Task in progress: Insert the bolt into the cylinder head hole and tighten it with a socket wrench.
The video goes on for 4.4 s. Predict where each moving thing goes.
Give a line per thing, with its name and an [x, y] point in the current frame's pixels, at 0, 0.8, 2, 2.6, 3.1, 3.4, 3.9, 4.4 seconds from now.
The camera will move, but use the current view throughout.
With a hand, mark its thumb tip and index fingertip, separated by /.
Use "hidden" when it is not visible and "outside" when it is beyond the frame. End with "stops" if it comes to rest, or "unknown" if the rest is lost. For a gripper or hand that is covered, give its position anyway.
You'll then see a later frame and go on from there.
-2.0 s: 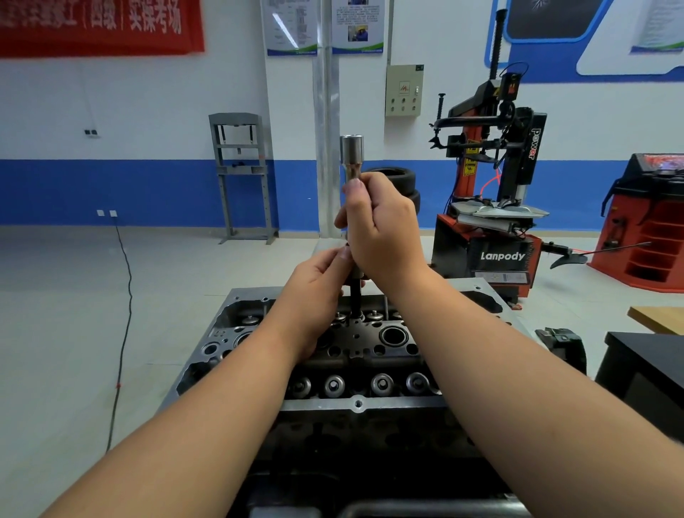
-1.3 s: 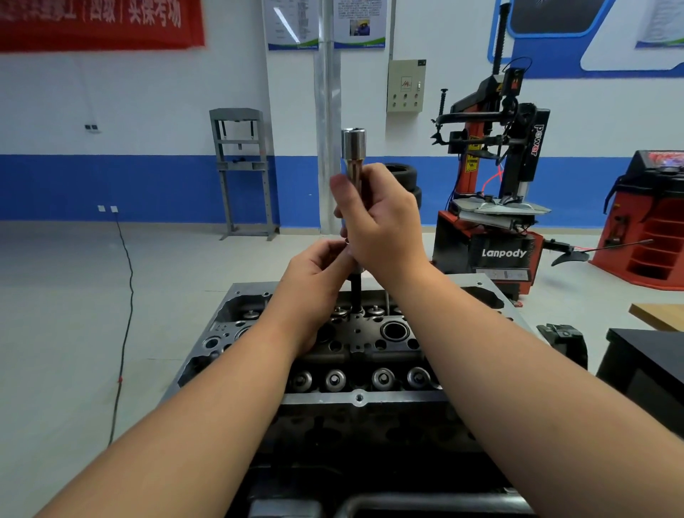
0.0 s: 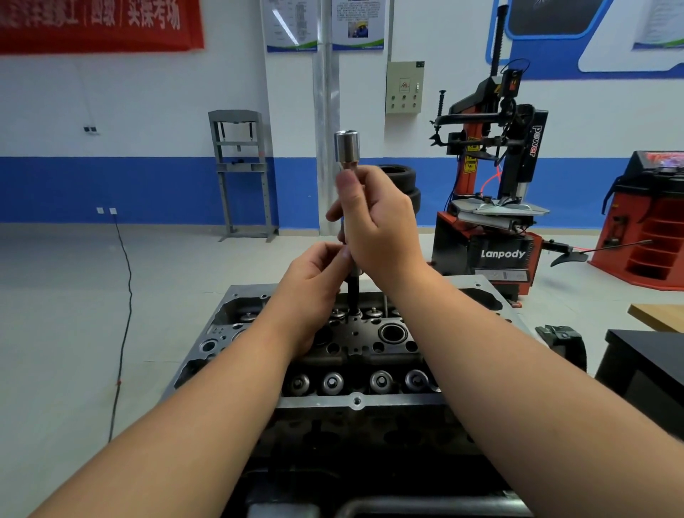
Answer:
chrome socket wrench extension with black bit: [349, 219] [343, 221] [342, 224] [314, 179] [213, 285] [219, 287] [222, 285] hidden
long dark cylinder head bolt: hidden hidden hidden hidden hidden [350, 303] [348, 260] outside
left hand: [352, 243]/[361, 255] [351, 240]/[365, 254] [357, 246]/[359, 257] [338, 188]/[324, 217] [243, 271]/[253, 291] [250, 272]/[257, 293] [256, 275]/[262, 293] [348, 297]/[357, 317]
right hand: [337, 171]/[336, 189] [337, 174]/[330, 201] [348, 170]/[332, 209] [352, 243]/[353, 257] [348, 305]/[347, 294] [353, 274]/[351, 272] [351, 210]/[358, 197] outside

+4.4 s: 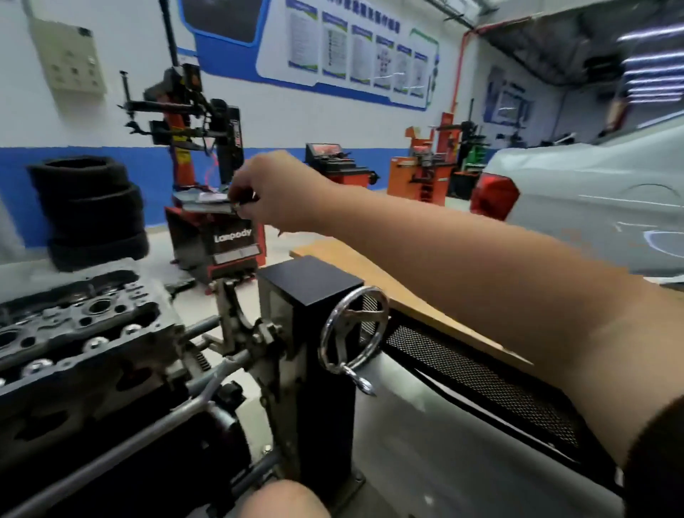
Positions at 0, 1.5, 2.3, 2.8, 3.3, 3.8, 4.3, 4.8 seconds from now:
long dark cylinder head bolt: [244, 200] hidden [504, 333] hidden hidden hidden hidden hidden

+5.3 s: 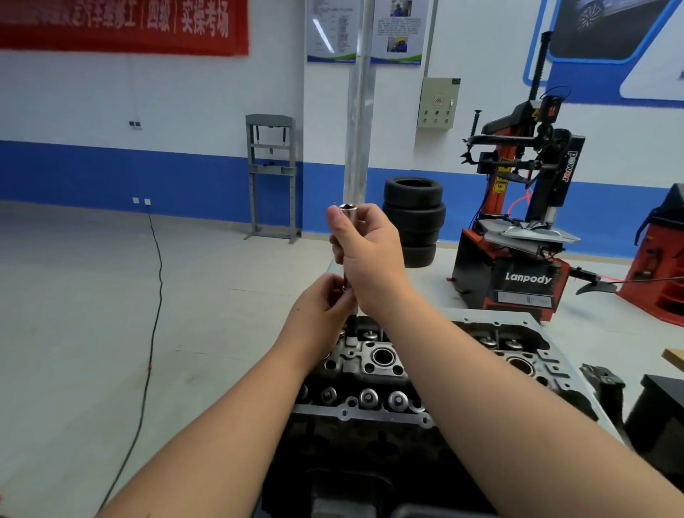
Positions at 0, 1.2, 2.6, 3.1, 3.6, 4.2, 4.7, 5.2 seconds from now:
left hand: [361, 282]/[357, 293] [348, 280]/[362, 279] [355, 278]/[362, 285] [352, 277]/[364, 279] [348, 279]/[364, 282] stops
right hand: [328, 210]/[335, 224] [341, 242]/[338, 250] [338, 247]/[345, 261] [338, 245]/[342, 260] [340, 244]/[342, 258] [339, 244]/[338, 253] [336, 244]/[341, 251] [333, 248]/[342, 249]

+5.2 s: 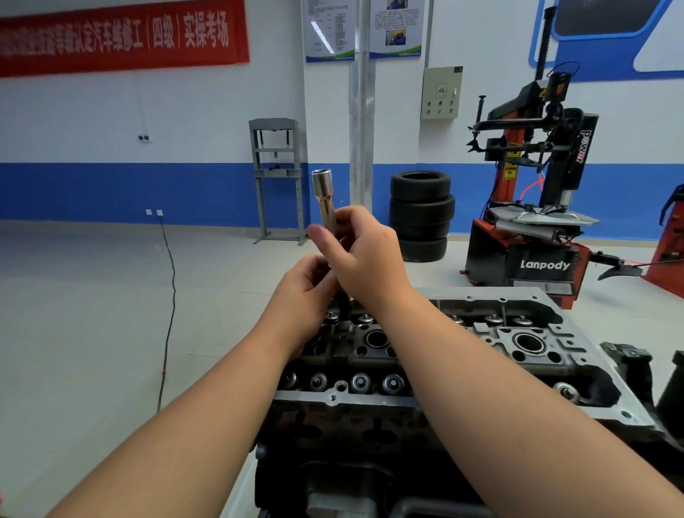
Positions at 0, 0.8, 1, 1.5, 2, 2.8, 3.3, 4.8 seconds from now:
left hand: [347, 260]/[350, 264] [340, 255]/[356, 263] [344, 257]/[354, 264] [340, 253]/[357, 264] [336, 255]/[353, 264] [337, 256]/[352, 264] [342, 257]/[349, 267] [333, 256]/[351, 263]
right hand: [315, 224]/[327, 226] [326, 216]/[326, 216] [325, 216]/[332, 218] [333, 213]/[331, 210] [331, 211]/[329, 202] [328, 213]/[328, 195] [323, 214]/[333, 201] [329, 211]/[325, 204]

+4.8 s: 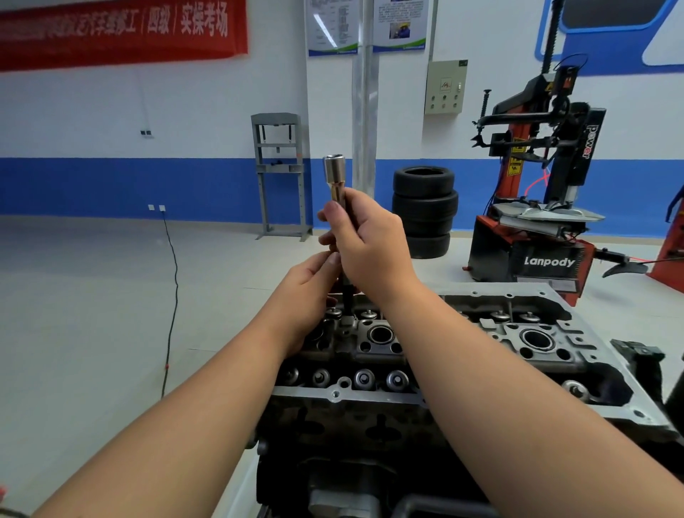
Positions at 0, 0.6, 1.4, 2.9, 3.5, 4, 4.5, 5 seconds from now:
left hand: [336, 250]/[355, 257] [354, 263]/[352, 261] [345, 252]/[354, 259] [342, 252]/[358, 259] [348, 253]/[356, 255] [347, 250]/[351, 257] [352, 254]/[357, 259] [349, 255]/[354, 257]
right hand: [332, 204]/[328, 197] [324, 210]/[335, 202] [326, 209]/[338, 195] [333, 203]/[332, 196] [331, 203]/[339, 181] [320, 208]/[336, 190] [322, 208]/[337, 201] [317, 211]/[333, 210]

